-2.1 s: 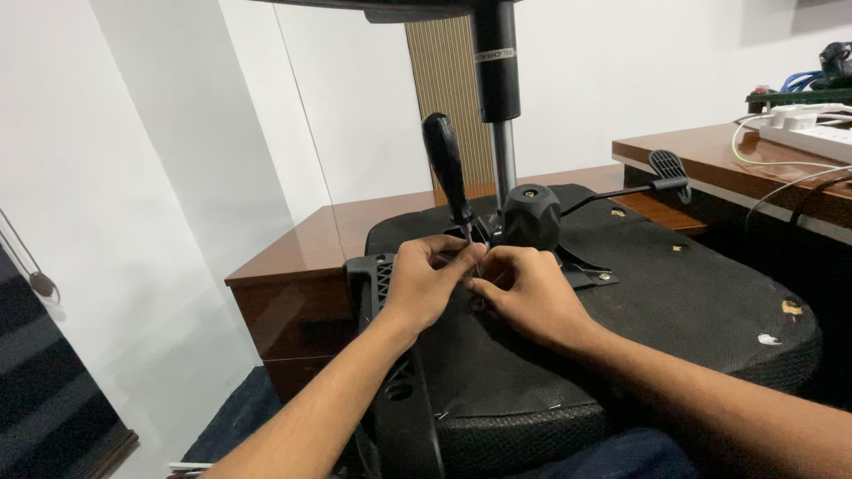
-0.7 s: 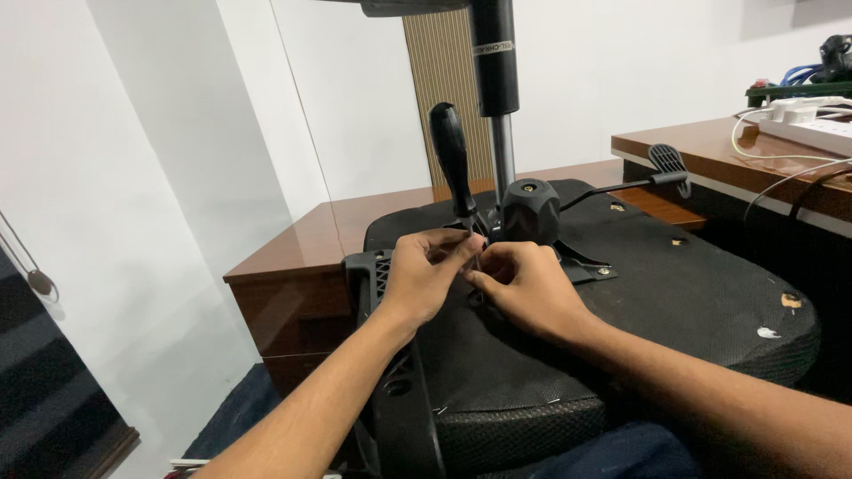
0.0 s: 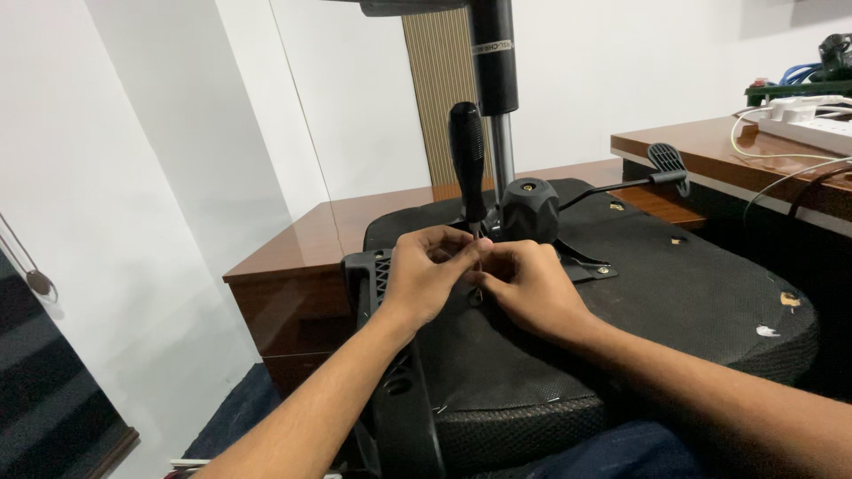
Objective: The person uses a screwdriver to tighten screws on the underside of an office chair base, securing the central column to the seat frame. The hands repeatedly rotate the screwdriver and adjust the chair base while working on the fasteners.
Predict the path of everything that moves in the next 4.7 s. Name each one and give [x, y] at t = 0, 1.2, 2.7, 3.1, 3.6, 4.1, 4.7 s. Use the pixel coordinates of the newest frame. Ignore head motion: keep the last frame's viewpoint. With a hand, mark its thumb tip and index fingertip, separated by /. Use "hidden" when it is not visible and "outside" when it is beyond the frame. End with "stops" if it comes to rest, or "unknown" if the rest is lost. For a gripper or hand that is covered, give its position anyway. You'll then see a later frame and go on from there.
black-handled screwdriver: [473, 197] [432, 191] [444, 203] [450, 206] stops
left hand: [492, 244]/[477, 249] [462, 219]/[467, 233] [431, 223]/[436, 264] [434, 227]/[437, 268] stops
right hand: [472, 275]/[474, 267] [473, 292]/[484, 273] [478, 285]/[476, 275] [474, 291]/[478, 280] [474, 290]/[472, 277] [485, 288]/[474, 277] [477, 288]/[477, 280]

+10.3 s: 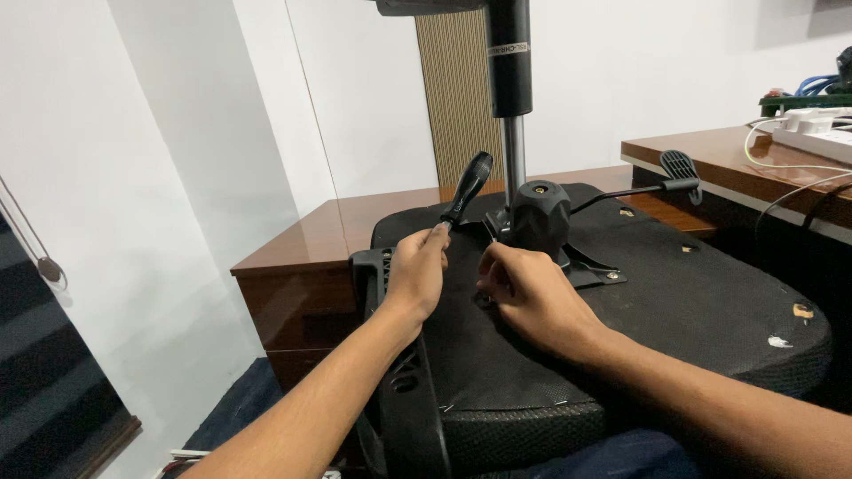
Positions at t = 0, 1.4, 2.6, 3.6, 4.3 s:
right hand: [489, 284]/[487, 274] [490, 289]/[481, 274] [478, 295]/[483, 282] [472, 286]/[484, 276] [491, 295]/[479, 273]

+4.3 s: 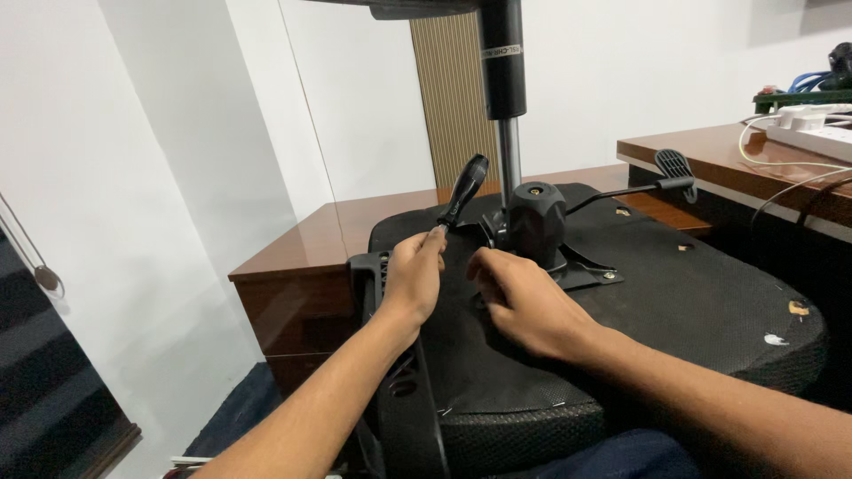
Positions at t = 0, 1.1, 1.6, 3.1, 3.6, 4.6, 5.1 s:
right hand: [488, 297]/[476, 275] [487, 291]/[477, 277] [478, 288]/[491, 281] [485, 289]/[477, 271] [477, 286]/[491, 273] [476, 284]/[487, 275] [503, 285]/[485, 267]

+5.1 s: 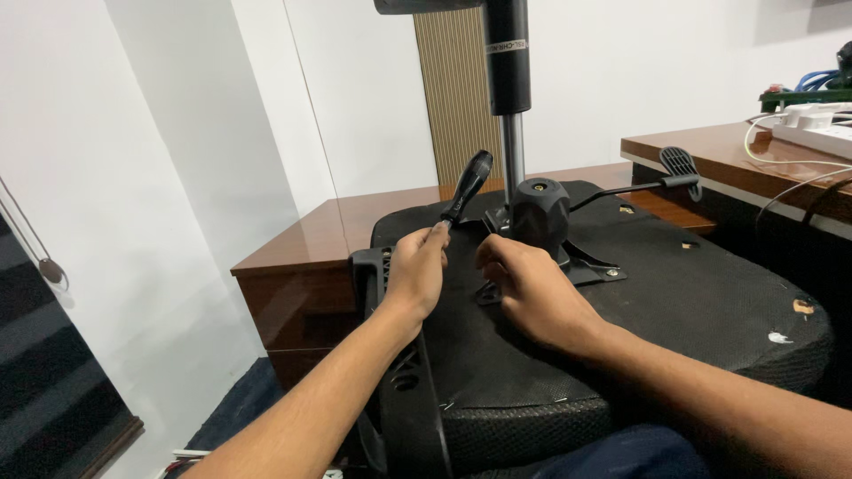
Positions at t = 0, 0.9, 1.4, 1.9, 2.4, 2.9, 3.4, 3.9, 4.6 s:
black-handled screwdriver: [459, 200] [455, 198] [447, 196] [452, 197] [446, 194] [450, 198] [453, 198] [436, 206] [443, 198]
small metal screw: [485, 286] [495, 255] [535, 222] [697, 204] hidden hidden hidden hidden hidden
left hand: [440, 224]/[447, 256] [439, 220]/[442, 258] [444, 214]/[442, 263] [446, 217]/[444, 267] [441, 214]/[438, 261] [447, 218]/[446, 263] [447, 217]/[443, 265] [429, 224]/[422, 271] [432, 223]/[427, 262]
right hand: [504, 282]/[486, 265] [494, 258]/[505, 247] [545, 225]/[549, 210] [711, 209]/[714, 197] [842, 180]/outside [822, 182]/[838, 202] [814, 210]/[840, 217] [786, 233]/[839, 247] [750, 169]/[754, 164]

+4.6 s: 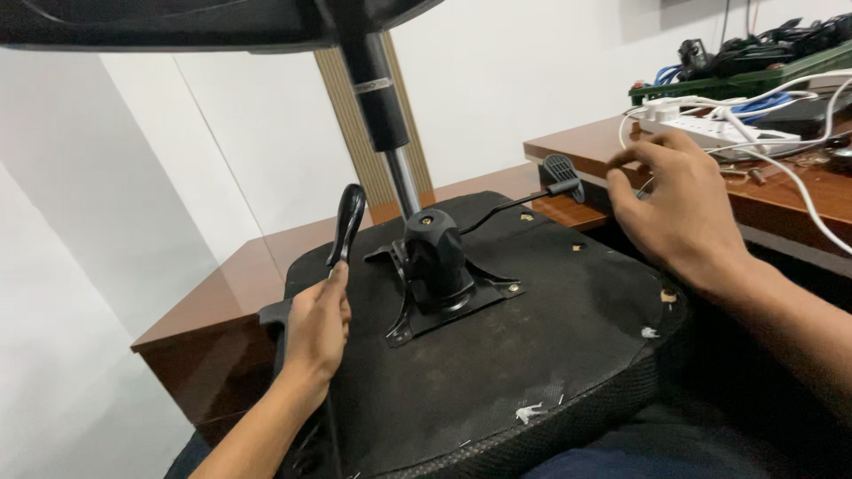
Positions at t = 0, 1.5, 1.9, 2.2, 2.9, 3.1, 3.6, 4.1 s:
black-handled screwdriver: [342, 241] [514, 195] [523, 194] [522, 199] [526, 200] [524, 202] [506, 206] [506, 203]
left hand: [335, 268]/[335, 310] [499, 271]/[507, 257] [502, 266]/[500, 238] [503, 269]/[491, 225] [500, 217]/[483, 188] [509, 199]/[487, 176] [512, 197]/[499, 181] [507, 213]/[502, 191]
right hand: [615, 178]/[621, 170] [497, 235]/[491, 210] [515, 220]/[516, 219] [514, 225]/[512, 219] [522, 226]/[514, 212] [522, 230]/[511, 209] [514, 263]/[520, 242] [513, 263]/[521, 255]

